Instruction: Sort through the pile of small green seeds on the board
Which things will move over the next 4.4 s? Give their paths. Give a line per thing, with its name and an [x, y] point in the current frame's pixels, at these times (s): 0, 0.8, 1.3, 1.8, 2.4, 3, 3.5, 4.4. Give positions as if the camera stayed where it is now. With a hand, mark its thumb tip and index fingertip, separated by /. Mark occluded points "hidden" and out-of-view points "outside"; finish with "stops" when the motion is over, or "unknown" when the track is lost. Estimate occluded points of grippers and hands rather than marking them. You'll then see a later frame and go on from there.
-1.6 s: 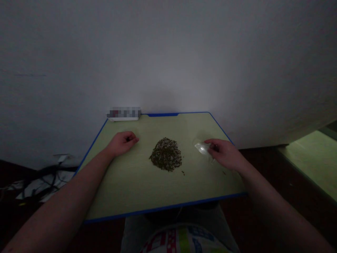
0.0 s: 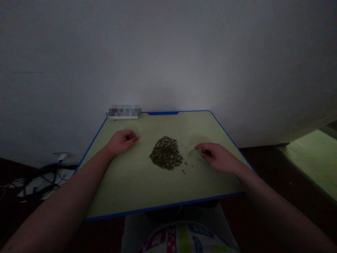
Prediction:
clear plastic protractor: [196, 155] [184, 133] [188, 145] [194, 154] [206, 156] [196, 160] [190, 161] [196, 173]
right hand: [202, 153]/[194, 149] [188, 129]/[180, 129] [192, 142]/[184, 140] [201, 151]/[193, 148] [209, 151]/[205, 146] [202, 158]/[195, 155] [196, 159]/[188, 155] [202, 171]/[196, 165]

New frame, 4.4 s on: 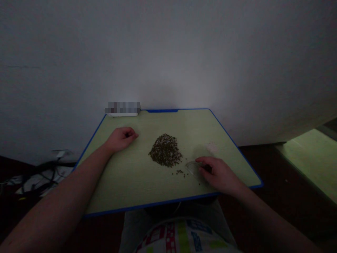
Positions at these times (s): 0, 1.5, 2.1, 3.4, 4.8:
clear plastic protractor: [195, 170] [173, 186] [170, 189] [207, 121] [167, 160]
right hand: [201, 168]/[195, 162] [180, 185]/[171, 177] [178, 186]/[168, 178] [206, 121]/[206, 119] [167, 162]/[160, 159]

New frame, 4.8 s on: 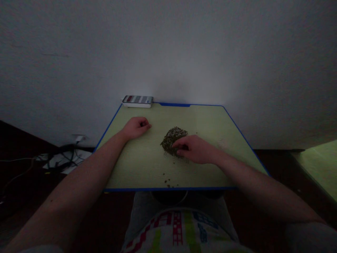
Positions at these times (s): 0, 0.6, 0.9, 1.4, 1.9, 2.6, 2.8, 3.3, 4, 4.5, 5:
clear plastic protractor: [177, 151] [176, 171] [187, 168] [207, 126] [193, 121] [192, 124] [190, 140] [174, 152] [168, 175] [170, 179] [172, 181]
right hand: [178, 153]/[171, 149] [183, 169]/[176, 166] [195, 166]/[187, 163] [210, 126]/[207, 123] [196, 119]/[193, 118] [194, 122]/[191, 120] [187, 133]/[184, 130] [175, 152]/[169, 149] [173, 169]/[163, 169] [176, 174]/[167, 174] [178, 175]/[168, 174]

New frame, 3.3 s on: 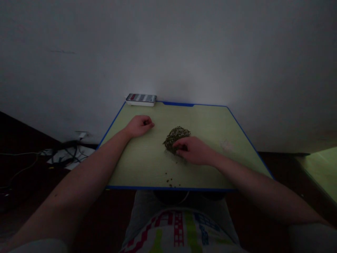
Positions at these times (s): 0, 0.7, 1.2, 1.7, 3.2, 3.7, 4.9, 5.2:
clear plastic protractor: [177, 152] [170, 174] [172, 179] [174, 181] [204, 156] [202, 157] [198, 160] [197, 159]
right hand: [178, 152]/[172, 149] [175, 169]/[166, 169] [178, 174]/[169, 173] [180, 175]/[170, 173] [210, 159]/[204, 157] [205, 159]/[199, 157] [204, 162]/[198, 160] [201, 160]/[196, 158]

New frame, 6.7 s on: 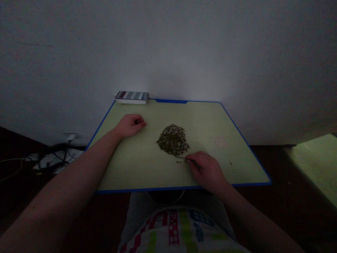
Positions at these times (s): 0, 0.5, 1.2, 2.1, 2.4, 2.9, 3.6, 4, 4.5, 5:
clear plastic protractor: [185, 160] [188, 158] [198, 157] [172, 168] [171, 179] [170, 181] [167, 179] [190, 176] [202, 164] [201, 143]
right hand: [190, 161]/[185, 159] [189, 159]/[184, 157] [204, 160]/[201, 154] [178, 167]/[171, 158] [177, 178]/[170, 168] [178, 183]/[170, 172] [174, 180]/[165, 172] [199, 177]/[189, 169] [207, 167]/[201, 167] [206, 145]/[201, 144]

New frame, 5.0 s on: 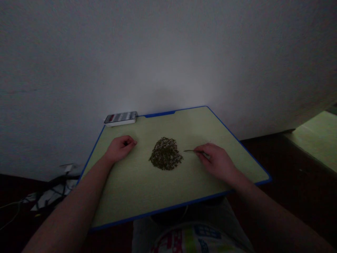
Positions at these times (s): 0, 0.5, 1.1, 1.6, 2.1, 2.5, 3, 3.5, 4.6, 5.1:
clear plastic protractor: [193, 152] [192, 156] [190, 155] [203, 160] [214, 152] [208, 157] [197, 167] [207, 166] [194, 179] [195, 173]
right hand: [198, 153]/[193, 153] [198, 156]/[192, 156] [198, 156]/[190, 155] [214, 165]/[206, 161] [223, 157]/[216, 152] [215, 160]/[209, 154] [201, 168]/[199, 160] [213, 167]/[208, 158] [195, 176]/[193, 168] [196, 171]/[193, 163]

